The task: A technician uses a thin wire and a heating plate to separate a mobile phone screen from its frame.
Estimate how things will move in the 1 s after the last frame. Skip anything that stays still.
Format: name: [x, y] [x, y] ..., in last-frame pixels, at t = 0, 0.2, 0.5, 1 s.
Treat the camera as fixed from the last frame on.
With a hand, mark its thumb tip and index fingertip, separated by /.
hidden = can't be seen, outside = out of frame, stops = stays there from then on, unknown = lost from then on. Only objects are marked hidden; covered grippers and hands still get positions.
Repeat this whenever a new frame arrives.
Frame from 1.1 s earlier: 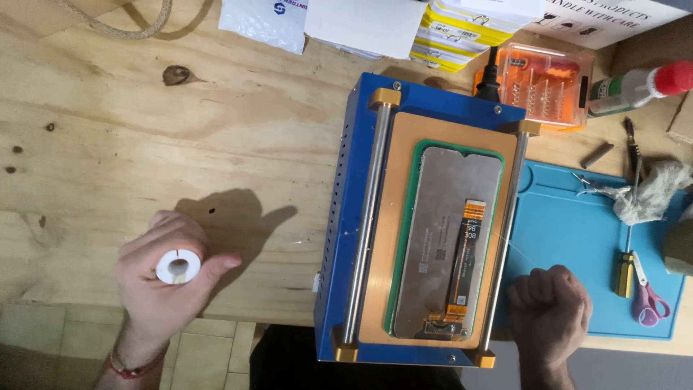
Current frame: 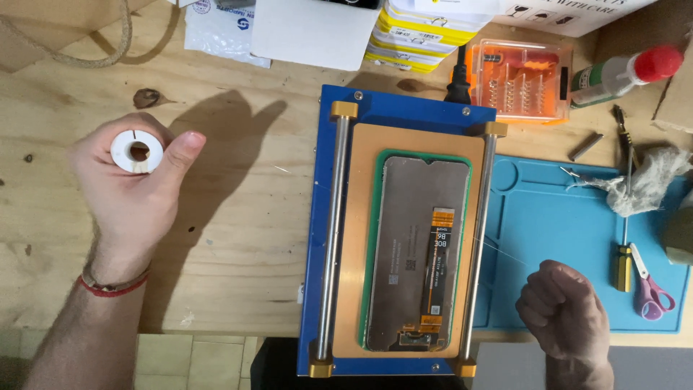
white wire spool: [136, 152] [147, 152] [185, 165] [209, 178]
thin cutting wire: [496, 249] [496, 246] [505, 241] [505, 231]
left hand: [201, 129]/[160, 171] [209, 130]/[167, 173] [245, 163]/[200, 188] [264, 185]/[223, 202]
right hand: [560, 270]/[566, 300] [560, 269]/[568, 297] [574, 264]/[589, 288] [599, 245]/[616, 269]

